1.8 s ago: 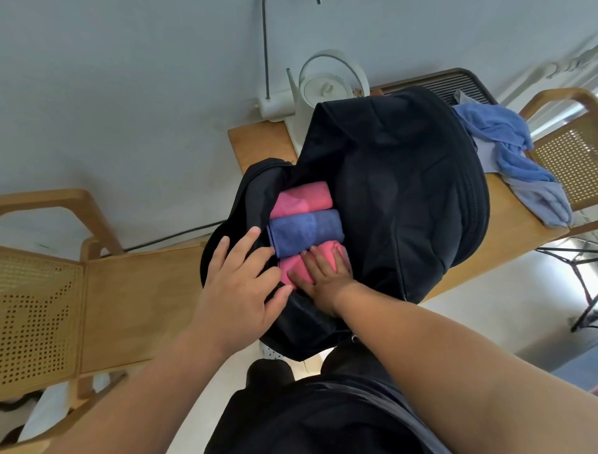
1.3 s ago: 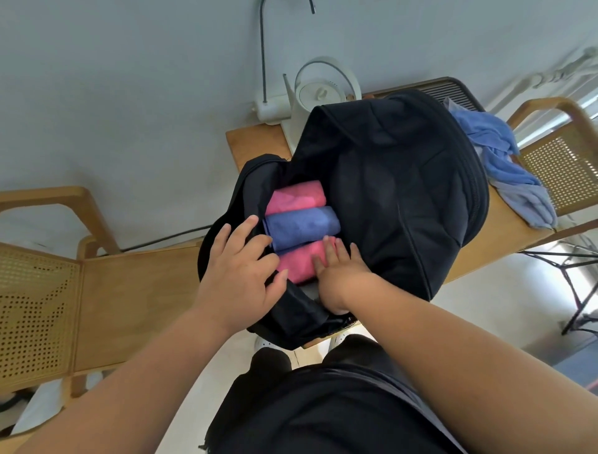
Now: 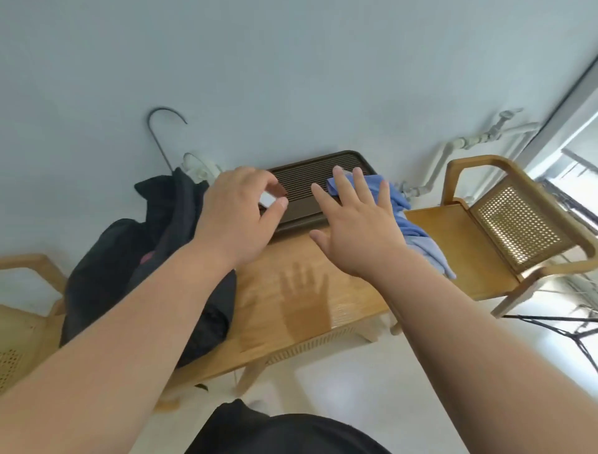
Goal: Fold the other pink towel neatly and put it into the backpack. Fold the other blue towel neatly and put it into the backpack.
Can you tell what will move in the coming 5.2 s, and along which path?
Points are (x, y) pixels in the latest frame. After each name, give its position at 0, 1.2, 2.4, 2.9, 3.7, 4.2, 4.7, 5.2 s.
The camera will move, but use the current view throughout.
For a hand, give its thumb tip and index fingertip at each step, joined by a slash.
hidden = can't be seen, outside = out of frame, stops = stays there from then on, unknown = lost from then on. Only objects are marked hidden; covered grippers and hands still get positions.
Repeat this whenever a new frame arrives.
blue towel: (392, 201) (374, 201) (361, 236) (324, 278) (349, 287) (345, 272) (338, 269) (337, 271)
left hand: (282, 197)/(275, 185) (376, 206)/(373, 205) (334, 243)/(327, 240) (309, 267)/(303, 272) (298, 267)/(296, 273) (286, 241)/(288, 245) (339, 284)/(314, 260) (328, 298)/(312, 274)
right hand: (309, 226)/(315, 178) (414, 226)/(411, 208) (394, 191)/(391, 200) (392, 271)/(393, 260) (396, 225)/(400, 229) (386, 208)/(378, 208) (366, 262)/(352, 241) (373, 286)/(357, 253)

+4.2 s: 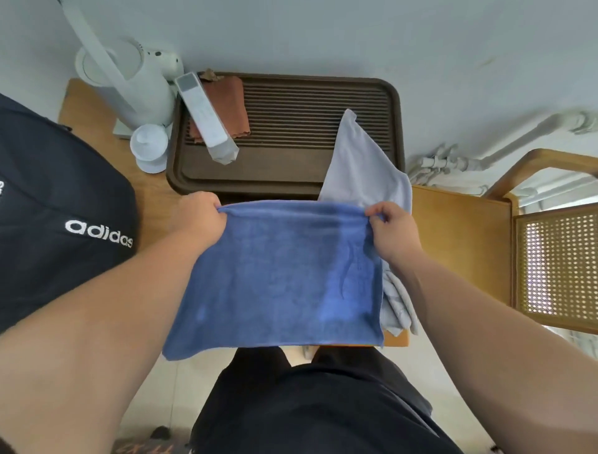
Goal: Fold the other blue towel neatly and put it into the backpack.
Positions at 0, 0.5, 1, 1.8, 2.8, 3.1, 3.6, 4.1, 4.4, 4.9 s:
blue towel: (285, 276) (281, 266) (277, 269) (266, 274) (275, 270) (278, 276) (206, 293) (229, 294) (251, 281) (274, 275)
left hand: (216, 212)/(217, 219) (265, 293)/(249, 247) (240, 311)/(237, 269) (157, 281)/(147, 292) (192, 313)/(199, 283) (187, 338)/(177, 338) (139, 302)/(109, 306) (121, 316)/(118, 320) (180, 311)/(165, 328) (250, 317)/(245, 321)
right hand: (378, 218)/(365, 215) (309, 284)/(308, 245) (306, 316)/(308, 262) (280, 318)/(284, 269) (211, 274)/(204, 258) (227, 248)/(219, 238) (147, 194)/(123, 195) (168, 200)/(157, 202) (227, 195)/(210, 195) (257, 222)/(255, 212)

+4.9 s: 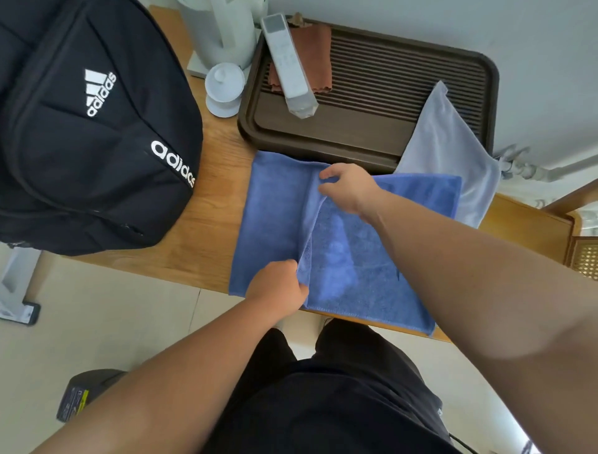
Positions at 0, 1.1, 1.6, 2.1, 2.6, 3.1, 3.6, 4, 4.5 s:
blue towel: (332, 243) (340, 239) (344, 240) (298, 235) (290, 233) (289, 234) (286, 233) (285, 235) (301, 232)
left hand: (299, 280)/(294, 283) (337, 307)/(338, 303) (325, 276)/(302, 213) (272, 279)/(249, 208) (295, 271)/(281, 258) (304, 300)/(284, 287) (283, 301)/(281, 294) (281, 295)/(276, 299) (335, 298)/(333, 296)
right hand: (324, 185)/(321, 175) (367, 189)/(367, 176) (323, 272)/(333, 209) (274, 272)/(285, 204) (311, 237)/(324, 204) (303, 230)/(309, 198) (305, 239)/(312, 195) (301, 225)/(311, 192) (370, 202)/(367, 177)

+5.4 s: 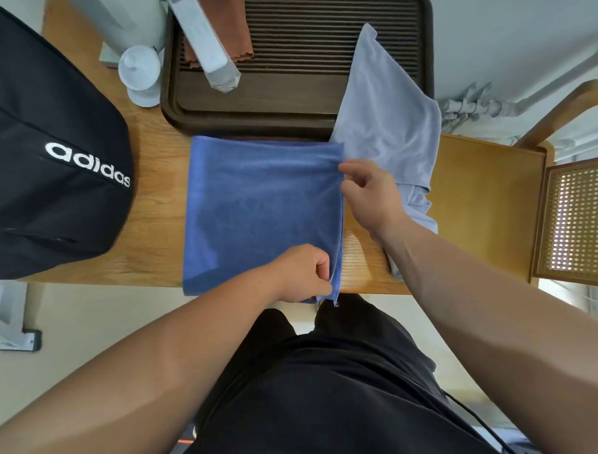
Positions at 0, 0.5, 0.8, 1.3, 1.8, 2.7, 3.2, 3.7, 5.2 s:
blue towel: (264, 215) (266, 215) (270, 217) (273, 234) (271, 237) (269, 198) (264, 229) (267, 238) (271, 238)
left hand: (319, 289)/(320, 284) (295, 262)/(302, 259) (277, 239)/(259, 184) (279, 257)/(259, 221) (229, 196)/(224, 175) (206, 129)/(213, 125) (190, 229)/(196, 230) (192, 266)/(201, 270) (244, 248)/(232, 206)
right hand: (347, 187)/(339, 172) (339, 205)/(343, 184) (295, 237)/(300, 185) (302, 233)/(320, 223) (324, 192)/(322, 178) (338, 126)/(332, 127) (343, 229)/(334, 225) (345, 269)/(334, 268) (284, 242)/(310, 201)

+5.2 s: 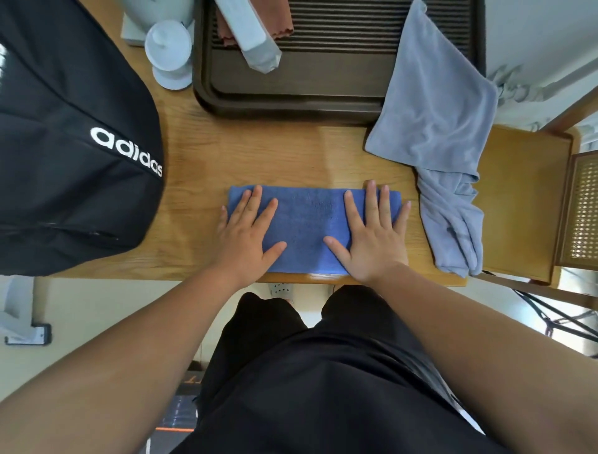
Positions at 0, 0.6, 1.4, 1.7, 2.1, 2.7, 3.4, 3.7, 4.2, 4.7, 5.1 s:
blue towel: (311, 229) (304, 230) (333, 233) (378, 233) (365, 234) (367, 230) (357, 194) (358, 196) (355, 208) (360, 190) (358, 204)
left hand: (283, 240)/(270, 196) (243, 213)/(232, 212) (300, 210)/(296, 198) (384, 217)/(382, 204) (392, 221)/(390, 210) (384, 248)/(349, 195) (347, 231)/(322, 190) (347, 194)/(338, 151) (337, 200)/(337, 171) (342, 184)/(345, 160) (363, 243)/(343, 195)
right hand: (327, 233)/(351, 191) (288, 237)/(319, 195) (358, 223)/(366, 207) (399, 243)/(391, 219) (405, 252)/(390, 212) (391, 235)/(388, 200) (371, 231)/(388, 224) (379, 197)/(379, 152) (378, 204)/(372, 162) (385, 192)/(380, 162) (378, 240)/(383, 214)

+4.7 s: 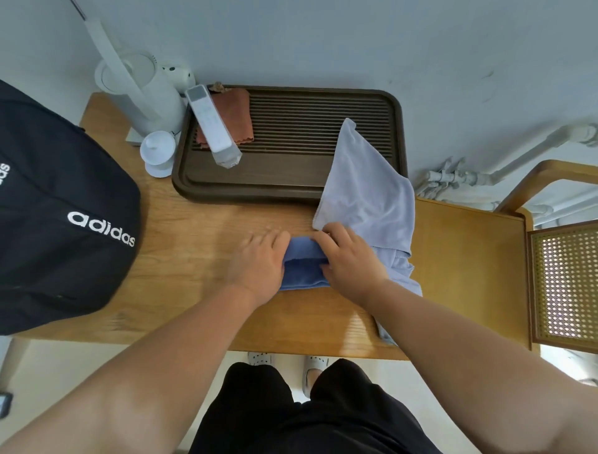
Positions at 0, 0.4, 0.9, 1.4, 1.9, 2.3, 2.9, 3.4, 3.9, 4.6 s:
blue towel: (303, 262) (302, 275) (296, 273) (301, 267) (302, 293) (252, 264) outside outside outside outside
black Adidas backpack: (61, 215) (61, 215) (61, 215) (61, 215) (61, 215) (61, 215) (61, 215) (61, 215) (61, 215) (48, 219)
left hand: (287, 257)/(289, 237) (306, 312)/(288, 266) (289, 264)/(281, 237) (296, 263)/(286, 233) (291, 292)/(285, 268) (231, 275)/(224, 256) outside outside outside outside
right hand: (326, 264)/(318, 239) (318, 309)/(326, 284) (304, 266)/(307, 236) (304, 264)/(308, 236) (312, 294)/(314, 267) (272, 270)/(282, 249) outside outside outside outside

